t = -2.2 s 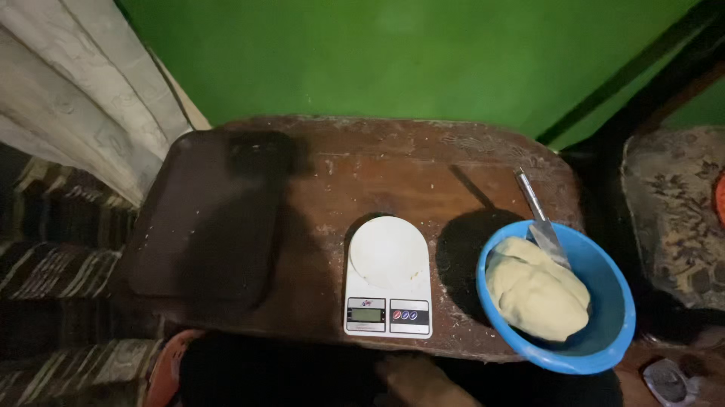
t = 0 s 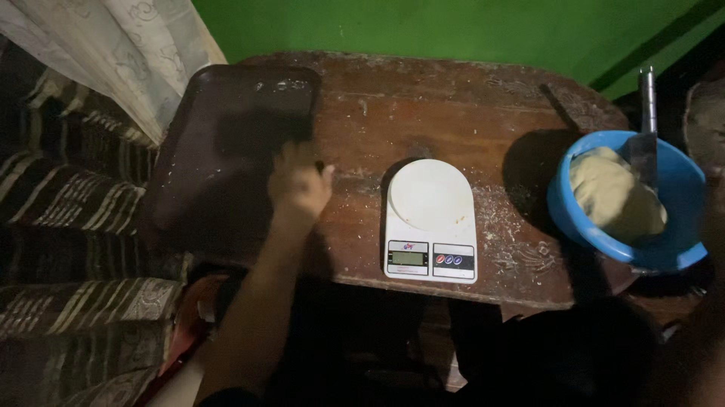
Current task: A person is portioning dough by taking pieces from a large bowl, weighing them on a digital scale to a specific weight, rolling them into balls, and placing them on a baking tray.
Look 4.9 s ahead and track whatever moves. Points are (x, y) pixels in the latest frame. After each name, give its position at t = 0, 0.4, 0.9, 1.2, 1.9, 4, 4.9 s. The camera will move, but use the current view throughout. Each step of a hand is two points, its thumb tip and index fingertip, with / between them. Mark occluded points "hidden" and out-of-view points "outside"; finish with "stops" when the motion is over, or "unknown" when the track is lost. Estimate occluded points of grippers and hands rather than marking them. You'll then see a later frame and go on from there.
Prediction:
dark brown baking tray: (232, 156) (254, 159) (271, 150) stops
left hand: (334, 175)/(312, 161) (326, 184)/(317, 159) (375, 180)/(363, 165) (401, 197)/(395, 180) (397, 194)/(390, 181) (393, 200)/(389, 185) (548, 234)/(560, 195)
right hand: (698, 188)/(698, 189) (502, 205)/(509, 198) (474, 236)/(484, 226) (480, 267)/(472, 262) (464, 277)/(459, 275) unknown

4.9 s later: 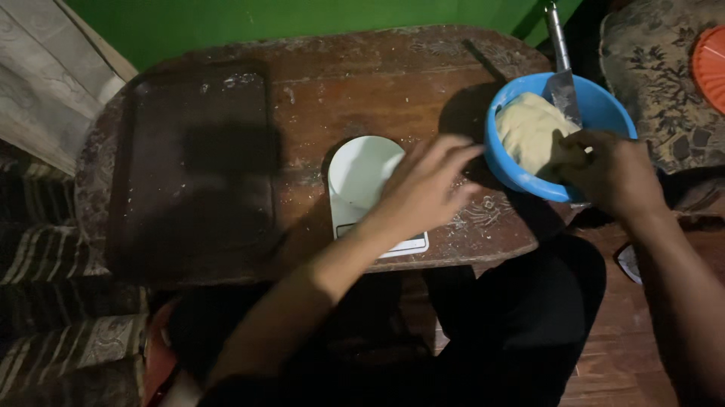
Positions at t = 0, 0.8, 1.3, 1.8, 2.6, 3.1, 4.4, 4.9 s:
small piece of dough: hidden (569, 159) (590, 158) (541, 135) (446, 90) (387, 153) (373, 161) (373, 161)
left hand: (474, 196)/(478, 155) (555, 219)/(559, 159) (556, 220)/(550, 163) (574, 231)/(617, 103) (330, 179)/(309, 139) (333, 186)/(311, 144) (329, 190)/(314, 154) (335, 196)/(325, 163)
right hand: (559, 181)/(565, 150) (573, 173)/(573, 157) (569, 174)/(594, 167) unknown

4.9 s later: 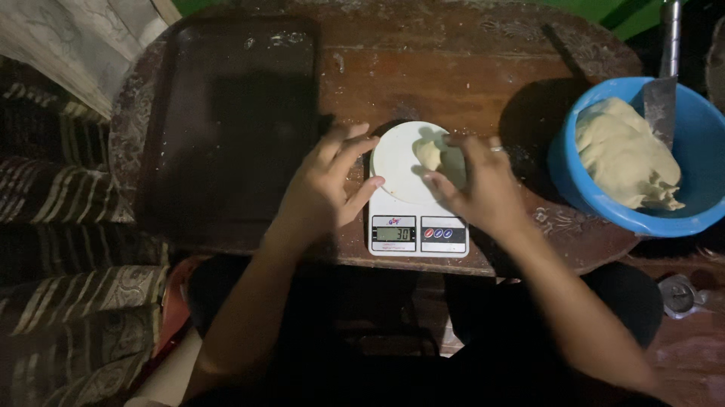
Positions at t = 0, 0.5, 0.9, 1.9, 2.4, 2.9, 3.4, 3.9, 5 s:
small piece of dough: (427, 154) (410, 175) (411, 175) (420, 174) (356, 132) (426, 166) (421, 165) (421, 165) (414, 168)
left hand: (381, 188)/(377, 150) (424, 196)/(420, 154) (413, 184)/(410, 163) (423, 187)/(423, 167) (356, 148)/(352, 135) (431, 178)/(424, 162) (361, 149)/(348, 122) (361, 149)/(346, 126) (421, 185)/(423, 157)
right hand: (437, 184)/(451, 152) (424, 197)/(425, 177) (427, 196)/(422, 177) (446, 189)/(450, 185) (612, 127)/(634, 129) (635, 149)/(638, 144) (656, 117)/(676, 121) (489, 165)/(501, 153) (422, 189)/(429, 173)

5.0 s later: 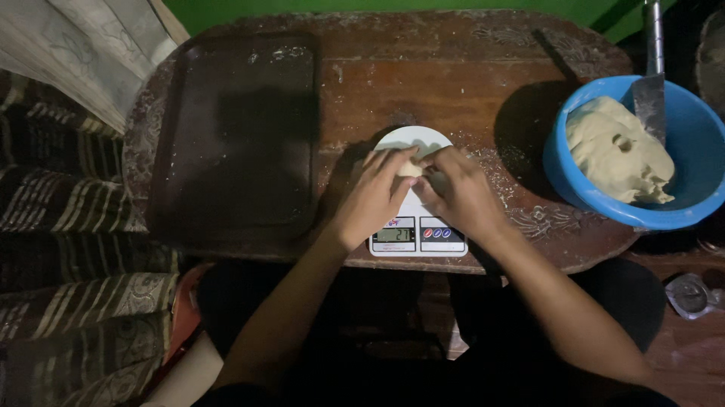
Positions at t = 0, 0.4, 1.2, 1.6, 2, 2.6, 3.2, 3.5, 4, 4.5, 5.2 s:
small piece of dough: (410, 168) (406, 176) (404, 155) (414, 159) (413, 157) (408, 159) (484, 140) (505, 154) (410, 178) (426, 156) (427, 181)
left hand: (418, 184)/(419, 158) (420, 182)/(420, 166) (413, 169)/(417, 150) (412, 172)/(412, 147) (353, 156)/(346, 124) (363, 155)/(355, 130) (371, 162)/(364, 143) (374, 161)/(368, 143) (431, 192)/(423, 166) (413, 153)/(421, 121) (387, 233)/(466, 139)
right hand: (420, 188)/(425, 173) (425, 190)/(426, 179) (643, 124)/(654, 126) (641, 134)/(648, 120) (610, 112)/(613, 119) (418, 179)/(421, 151) (507, 123)/(486, 130) (534, 106)/(523, 157) (491, 133)/(409, 153) (529, 117)/(487, 91) (460, 188)/(419, 139)

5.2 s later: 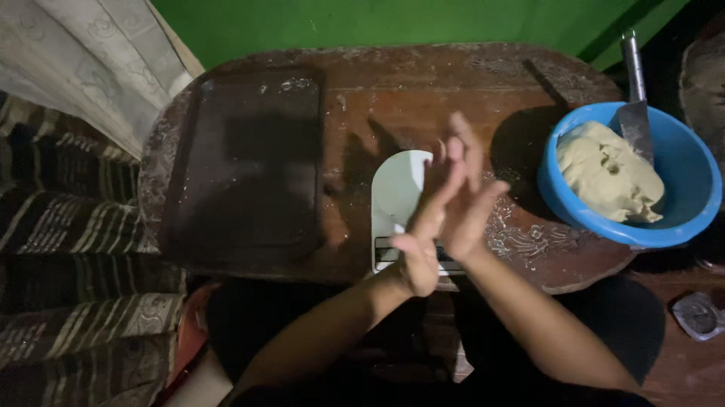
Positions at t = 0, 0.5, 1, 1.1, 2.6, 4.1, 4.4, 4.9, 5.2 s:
small piece of dough: (424, 205) (425, 229) (411, 230) (419, 233) hidden hidden (504, 142) (545, 158) (532, 152)
left hand: (389, 252)/(460, 166) (387, 265)/(442, 160) (416, 265)/(443, 173) (409, 267)/(445, 176) (441, 212)/(447, 179) (363, 242)/(361, 143) (346, 186)/(351, 126) (346, 180)/(325, 170) (329, 192)/(314, 173)
right hand: (457, 210)/(418, 165) (497, 186)/(442, 134) (472, 228)/(424, 153) (495, 227)/(435, 146) (492, 154)/(416, 191) (508, 132)/(490, 197) (535, 129)/(511, 120) (581, 104)/(563, 167) (558, 110)/(549, 155)

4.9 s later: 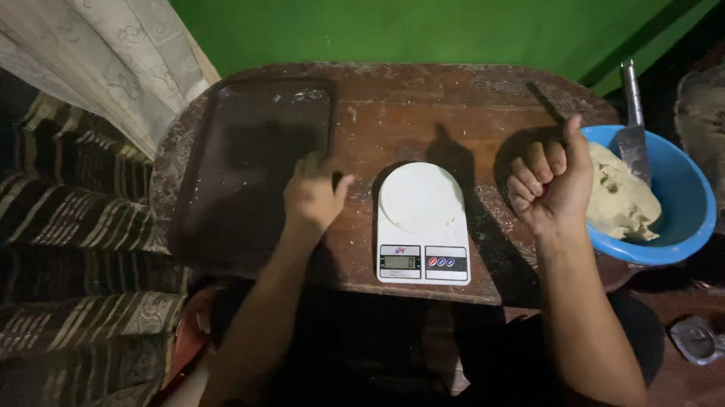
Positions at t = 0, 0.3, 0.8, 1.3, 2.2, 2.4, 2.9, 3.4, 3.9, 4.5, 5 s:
small piece of dough: (548, 170) (537, 163) (531, 138) (518, 143) (238, 78) (232, 84) (241, 95) stops
left hand: (354, 184)/(334, 174) (335, 196)/(321, 177) (351, 208)/(338, 193) (360, 196)/(342, 183) (242, 88)/(230, 68) (235, 95)/(229, 85) (232, 108)/(231, 90) (344, 146)/(345, 125) (350, 180)/(352, 158) (356, 185)/(359, 165) (545, 233)/(552, 173)
right hand: (584, 120)/(565, 179) (561, 125)/(552, 167) (520, 143)/(527, 131) (511, 161)/(514, 126) (467, 227)/(476, 185) (467, 229)/(472, 192) (464, 233)/(467, 202) (456, 235)/(461, 213) (595, 223)/(602, 163) (605, 228)/(589, 207) (608, 212)/(598, 191)

